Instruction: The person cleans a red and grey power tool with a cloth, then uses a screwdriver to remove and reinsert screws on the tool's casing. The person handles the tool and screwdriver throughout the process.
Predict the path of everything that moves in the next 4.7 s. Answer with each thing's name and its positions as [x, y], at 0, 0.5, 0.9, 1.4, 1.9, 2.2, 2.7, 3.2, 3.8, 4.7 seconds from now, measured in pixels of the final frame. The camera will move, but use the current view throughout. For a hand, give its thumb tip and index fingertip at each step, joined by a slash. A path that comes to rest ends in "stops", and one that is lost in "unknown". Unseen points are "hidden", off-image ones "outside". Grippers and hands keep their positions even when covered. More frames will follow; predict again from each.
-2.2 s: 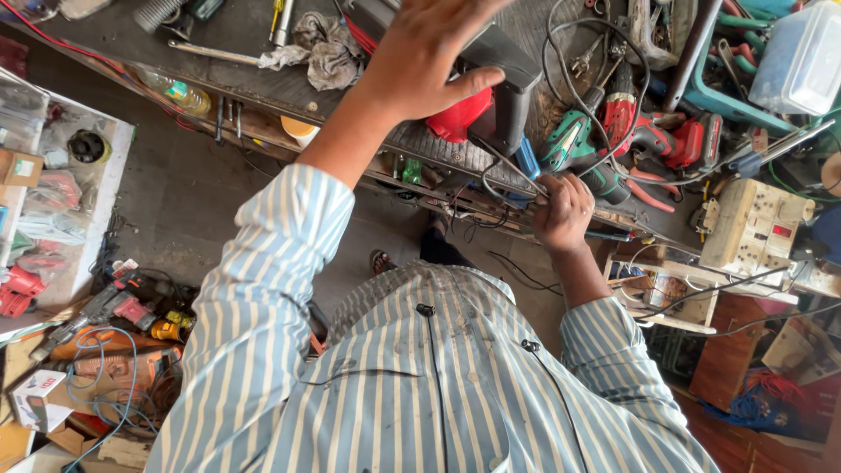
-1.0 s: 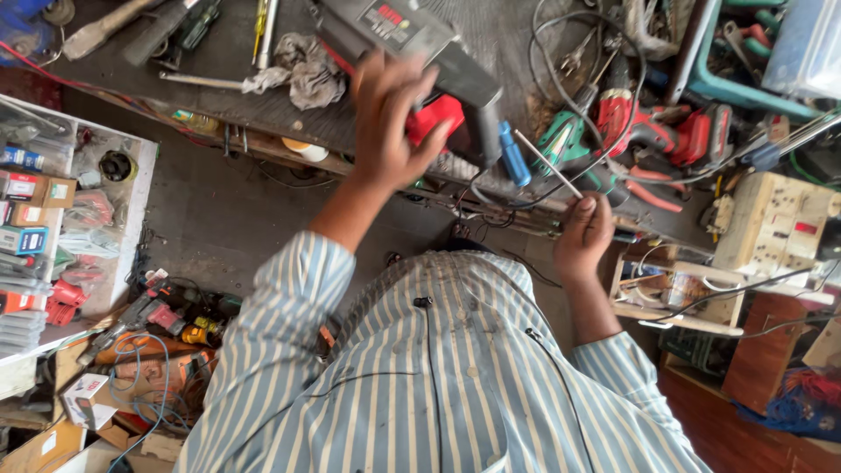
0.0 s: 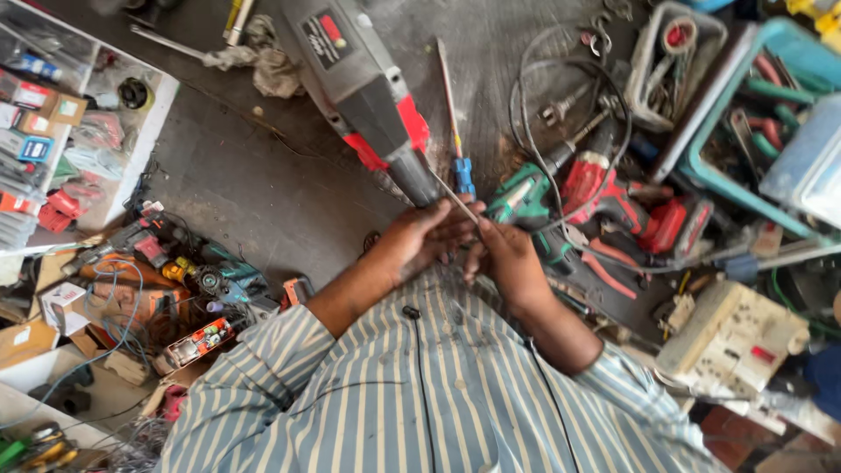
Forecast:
red and grey power tool: [352, 76] [352, 76] [352, 76] [352, 76] [352, 76] [352, 76] [352, 76] [366, 92] [393, 81] [435, 107]
silver hex key: [456, 197] [451, 214] [457, 212] [455, 212] [454, 217] [455, 214] [456, 221] [459, 210] [470, 216] [459, 219]
left hand: [441, 202]/[466, 200] [463, 195]/[472, 204] [456, 188]/[461, 199] [454, 211]/[459, 204] [445, 214]/[451, 210] [449, 209]/[458, 208] [459, 207]/[470, 208] [473, 198]/[481, 205] [475, 166]/[451, 133] [418, 191]/[405, 180]
right hand: [469, 236]/[469, 226] [473, 247]/[498, 228] [486, 241]/[500, 238] [508, 236]/[512, 230] [456, 269]/[477, 244] [471, 242]/[483, 249] [477, 248]/[501, 247] [491, 227]/[477, 265] [493, 220]/[497, 257] [464, 244]/[488, 252]

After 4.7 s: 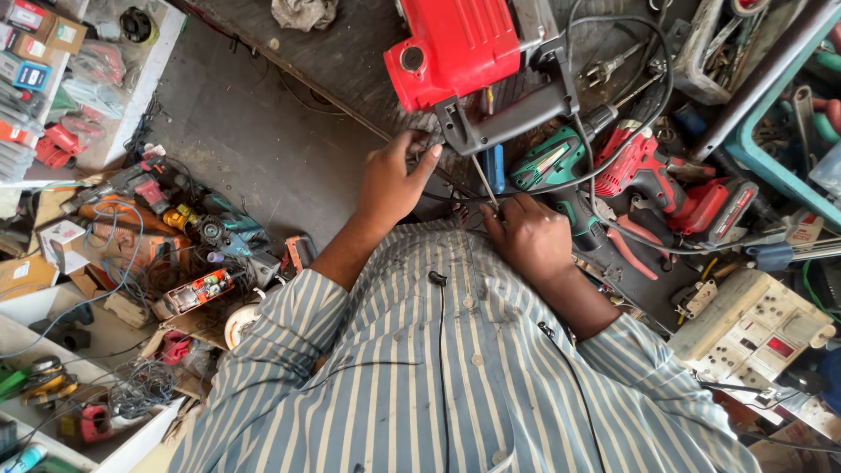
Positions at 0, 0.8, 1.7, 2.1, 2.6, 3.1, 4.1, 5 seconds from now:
red and grey power tool: [473, 53] [458, 15] stops
silver hex key: [485, 181] [457, 184] [592, 125] [630, 47] stops
blue T-handle hex driver: outside outside outside outside [335, 2] [466, 212] [521, 211] [571, 20]
left hand: [441, 150]/[427, 137] [430, 152]/[422, 130] outside outside [373, 93]/[357, 69] [409, 184]/[411, 174] [414, 174]/[414, 145] outside
right hand: [484, 210]/[508, 220] [460, 211]/[474, 222] [624, 163]/[631, 187] [637, 85]/[689, 78] [431, 236]/[485, 185] [459, 192]/[467, 190] [509, 203]/[533, 188] [589, 83]/[609, 46]

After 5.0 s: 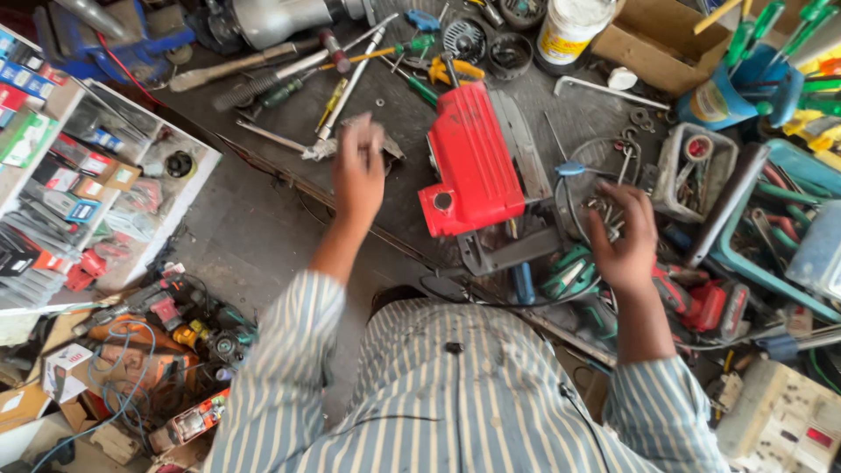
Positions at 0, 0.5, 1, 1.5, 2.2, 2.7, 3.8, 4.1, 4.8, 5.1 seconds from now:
blue-handled screwdriver: [423, 21] [416, 25] [519, 196] [512, 322] [486, 281] [485, 281] [473, 307] [484, 308] [473, 297] [518, 320]
left hand: [375, 135]/[367, 108] [409, 45]/[409, 54] [425, 199]/[415, 208] [466, 270]/[452, 265] [461, 262]/[451, 255] [459, 260]/[452, 258] [451, 193]/[460, 159] [447, 194]/[457, 167] [442, 187]/[454, 163] [443, 187]/[454, 164]
right hand: [594, 213]/[606, 189] [579, 304]/[596, 295] [532, 330]/[556, 293] [492, 315]/[488, 289] [488, 298]/[488, 281] [489, 295]/[485, 276] [462, 308]/[472, 314] [464, 308]/[475, 319] [476, 307]/[484, 319] [499, 316]/[504, 323]

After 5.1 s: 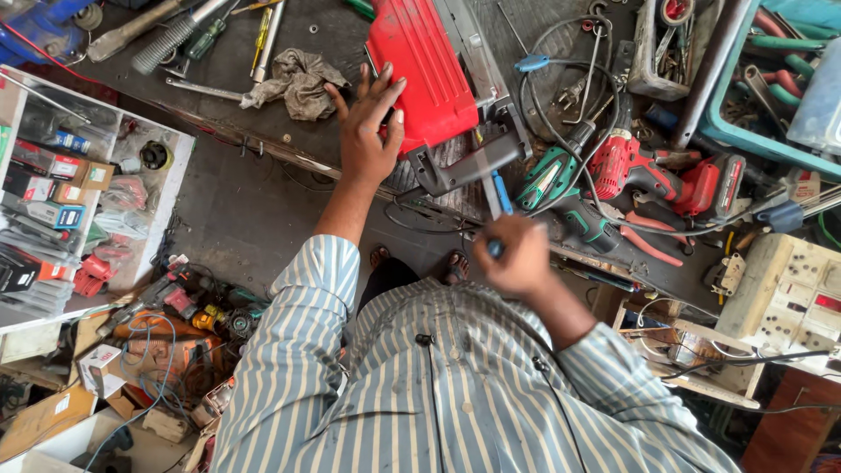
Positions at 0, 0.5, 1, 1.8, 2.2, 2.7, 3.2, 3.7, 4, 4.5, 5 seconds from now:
red and grey power tool: [427, 79] [427, 79] [427, 79] [427, 79] [427, 79] [427, 79] [428, 72] [427, 72] [406, 98] [409, 103] [408, 107]
blue-handled screwdriver: [495, 236] [526, 188] [526, 188] [525, 182] [541, 178] [524, 172] [567, 217] [569, 224] [535, 238] [474, 247] [467, 248]
left hand: [400, 112]/[406, 83] [400, 107]/[405, 80] [400, 108]/[405, 80] [398, 108]/[402, 81] [398, 107]/[403, 85] [397, 105]/[402, 82] [471, 159]/[473, 133] [448, 150]/[429, 124] [414, 188]/[418, 179] [444, 229]/[437, 231] [442, 229]/[458, 191]
right hand: [478, 237]/[485, 244] [514, 194]/[534, 193] [515, 194]/[535, 193] [513, 186]/[527, 189] [522, 189]/[534, 197] [546, 180]/[545, 196] [552, 230]/[563, 239] [545, 229]/[558, 241] [512, 245]/[531, 245] [461, 253]/[472, 255] [454, 245]/[469, 252]

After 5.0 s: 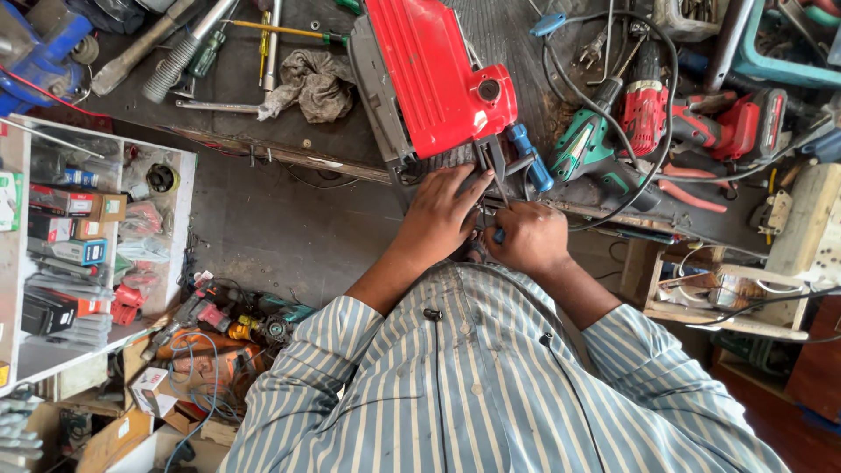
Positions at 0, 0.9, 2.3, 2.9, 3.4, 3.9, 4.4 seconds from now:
blue-handled screwdriver: [502, 226] [503, 201] [501, 205] [467, 256] [434, 239] [439, 237] [429, 236]
left hand: [476, 211]/[491, 171] [472, 212]/[502, 172] [472, 187]/[512, 160] [410, 209]/[389, 183] [420, 183]/[412, 174] [420, 183]/[412, 176] [416, 182]/[419, 167]
right hand: [489, 225]/[505, 229] [513, 229]/[516, 224] [519, 229]/[519, 239] [451, 262]/[466, 266] [424, 247]/[435, 246] [427, 243]/[440, 243] [419, 239]/[433, 241]

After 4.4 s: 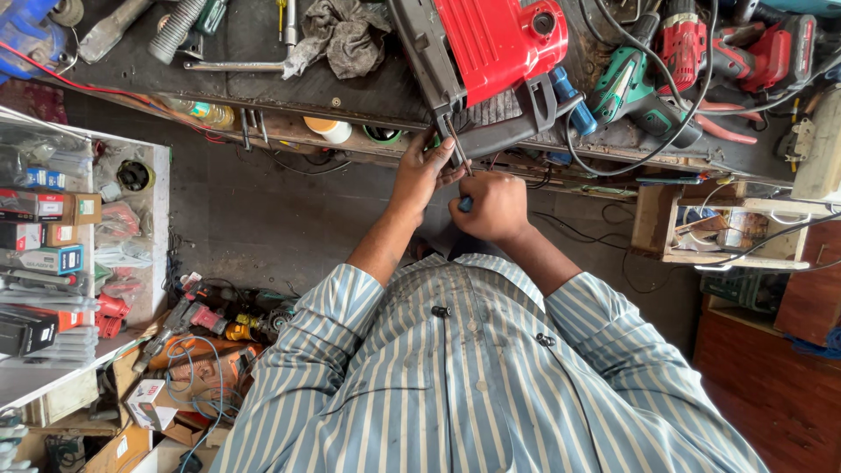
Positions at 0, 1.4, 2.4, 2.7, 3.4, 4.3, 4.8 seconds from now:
red and grey power tool: [480, 53] [480, 53] [480, 53] [480, 53] [480, 53] [469, 12] [466, 10]
blue-handled screwdriver: [467, 194] [513, 188] hidden hidden [561, 6] stops
dirty grey cloth: [342, 37] [342, 37] [514, 66] [561, 61] [372, 20] [398, 56] [406, 86]
left hand: [448, 140]/[443, 128] [451, 164]/[461, 172] outside outside outside [469, 47]/outside [475, 100]/[464, 47]
right hand: [456, 199]/[470, 200] [498, 196]/[524, 156] [600, 40]/outside [603, 34]/outside [540, 78]/[479, 52] [540, 53]/[540, 11] [530, 60]/[538, 12]

